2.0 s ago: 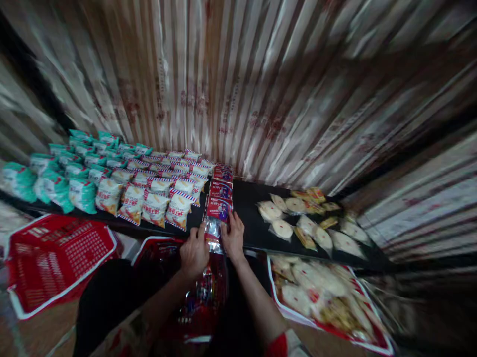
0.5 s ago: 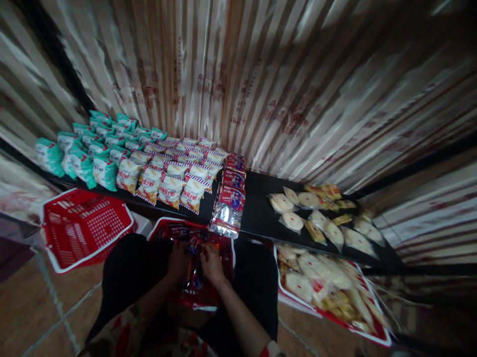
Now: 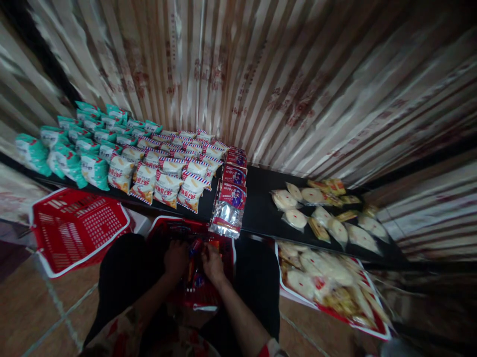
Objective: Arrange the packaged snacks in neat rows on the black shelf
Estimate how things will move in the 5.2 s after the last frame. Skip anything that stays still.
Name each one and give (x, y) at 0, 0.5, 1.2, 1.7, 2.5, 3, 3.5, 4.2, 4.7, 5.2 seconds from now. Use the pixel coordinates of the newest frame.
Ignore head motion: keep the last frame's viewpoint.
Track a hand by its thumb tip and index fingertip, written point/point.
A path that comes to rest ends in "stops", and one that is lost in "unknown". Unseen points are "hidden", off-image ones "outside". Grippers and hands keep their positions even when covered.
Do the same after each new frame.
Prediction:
red and silver snack packet: hidden (190, 268) (233, 234) (259, 211) (258, 185) (242, 162) (241, 157) (239, 158) stops
left hand: (186, 248)/(188, 250) (175, 262)/(182, 267) (207, 232)/(211, 212) (252, 237)/(251, 216) (254, 188)/(251, 180) (241, 180)/(243, 171) (244, 177)/(244, 167) (243, 177)/(242, 168) (242, 196)/(246, 189) (225, 253)/(233, 238)
right hand: (206, 254)/(202, 243) (191, 275)/(188, 270) (236, 251)/(232, 237) (256, 232)/(253, 221) (267, 193)/(271, 186) (249, 166)/(249, 163) (246, 163)/(245, 160) (247, 163)/(246, 159) (248, 185)/(243, 182) (232, 238)/(224, 227)

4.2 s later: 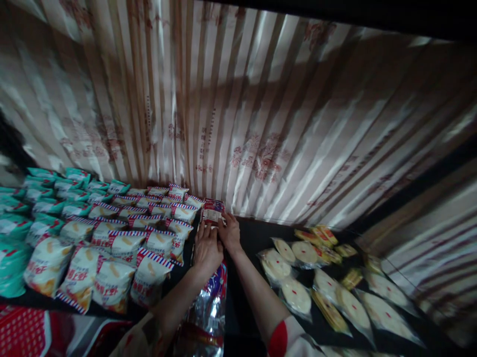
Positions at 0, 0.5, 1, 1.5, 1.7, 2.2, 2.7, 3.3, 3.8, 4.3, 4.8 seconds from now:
red and silver snack packet: hidden hidden hidden hidden hidden outside outside (217, 334) (224, 253) (215, 224) (213, 222)
left hand: (217, 242)/(216, 228) (214, 279)/(220, 264) outside outside outside outside outside outside (210, 270)/(208, 249) (206, 244)/(211, 236) (204, 245)/(209, 236)
right hand: (222, 221)/(220, 215) (223, 256)/(217, 250) outside/(189, 349) outside outside outside outside outside/(231, 312) (232, 263)/(238, 245) (224, 229)/(225, 218) (223, 230)/(221, 223)

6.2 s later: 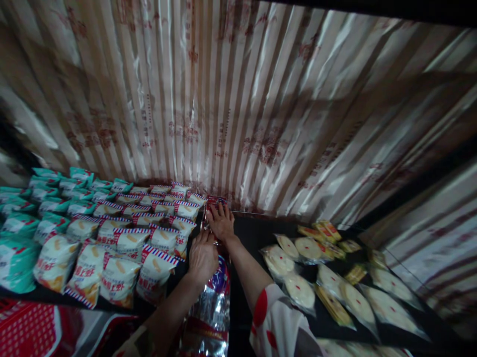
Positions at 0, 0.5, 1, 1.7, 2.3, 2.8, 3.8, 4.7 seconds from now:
red and silver snack packet: (211, 300) (211, 300) (211, 300) (211, 300) (233, 326) outside (216, 251) (214, 249)
left hand: (212, 244)/(215, 233) (239, 279)/(238, 262) outside outside outside outside (205, 260)/(199, 244) (207, 260)/(205, 251)
right hand: (208, 212)/(212, 205) (247, 226)/(230, 212) (224, 289)/(203, 272) outside/(159, 345) outside/(255, 330) outside (229, 248)/(229, 248) (214, 248)/(214, 238)

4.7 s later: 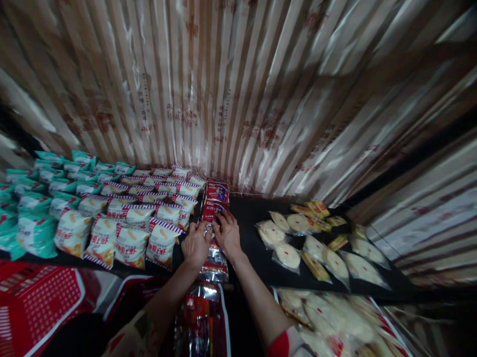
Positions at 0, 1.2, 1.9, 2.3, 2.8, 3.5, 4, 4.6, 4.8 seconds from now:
red and silver snack packet: hidden hidden hidden (156, 312) (157, 330) (178, 334) (222, 309) (232, 274) (224, 249)
left hand: (208, 232)/(206, 225) outside (146, 334)/(153, 325) (148, 302)/(151, 297) (145, 310)/(148, 309) (158, 323)/(160, 298) (202, 329)/(205, 319) (214, 291)/(213, 266) (207, 265)/(209, 246)
right hand: (215, 222)/(214, 214) (250, 287)/(215, 243) (160, 326)/(153, 332) (165, 304)/(168, 289) (166, 319)/(168, 316) outside/(180, 338) (232, 318)/(231, 297) (242, 281)/(255, 260) (233, 252)/(243, 233)

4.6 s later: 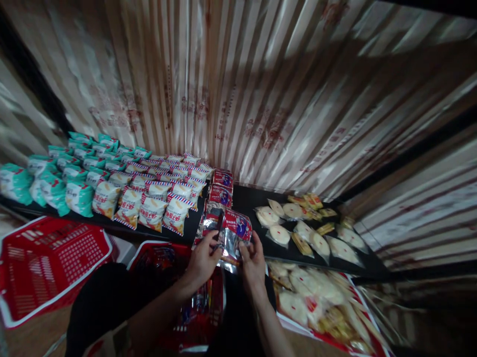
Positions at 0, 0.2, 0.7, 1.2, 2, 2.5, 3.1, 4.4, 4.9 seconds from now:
red and silver snack packet: (218, 204) (218, 204) (218, 204) (218, 204) (221, 209) (218, 206) (218, 206) (220, 213) (220, 215)
red and silver snack packet: (233, 239) (228, 220) (220, 219) (250, 230) (247, 231) (234, 219) (243, 220) (253, 220) (252, 224)
left hand: (219, 249)/(218, 233) (214, 230)/(216, 218) (209, 230)/(211, 222) (208, 227)/(205, 220) (226, 231)/(230, 233) unknown
right hand: (242, 242)/(253, 232) (235, 221)/(245, 210) (230, 221)/(231, 215) (261, 229)/(264, 222) (259, 232)/(261, 225) (246, 216)/(247, 211) (252, 217)/(255, 211) (252, 224)/(253, 218) (256, 237)/(265, 229)

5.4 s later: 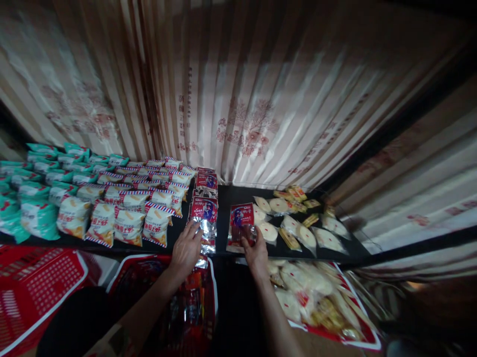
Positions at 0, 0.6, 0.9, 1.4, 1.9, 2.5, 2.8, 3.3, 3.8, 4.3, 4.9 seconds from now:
red and silver snack packet: (241, 226) (212, 206) (208, 201) (208, 203) (208, 210) (205, 211) stops
left hand: (198, 240)/(205, 232) (199, 240)/(204, 232) (199, 238)/(205, 226) (199, 239)/(204, 231) (199, 242)/(203, 233) (197, 247)/(203, 240) (198, 247)/(202, 242) (197, 248)/(203, 236) (196, 249)/(202, 240) (165, 302)/(176, 295) (162, 322)/(170, 316)
right hand: (245, 236)/(255, 225) (217, 213)/(213, 198) (198, 213)/(199, 202) (210, 210)/(210, 203) (220, 218)/(224, 213) (218, 215)/(219, 209) (216, 218)/(216, 211) (207, 216)/(205, 210) (209, 217)/(209, 210) (179, 300)/(172, 301) (172, 329)/(165, 325)

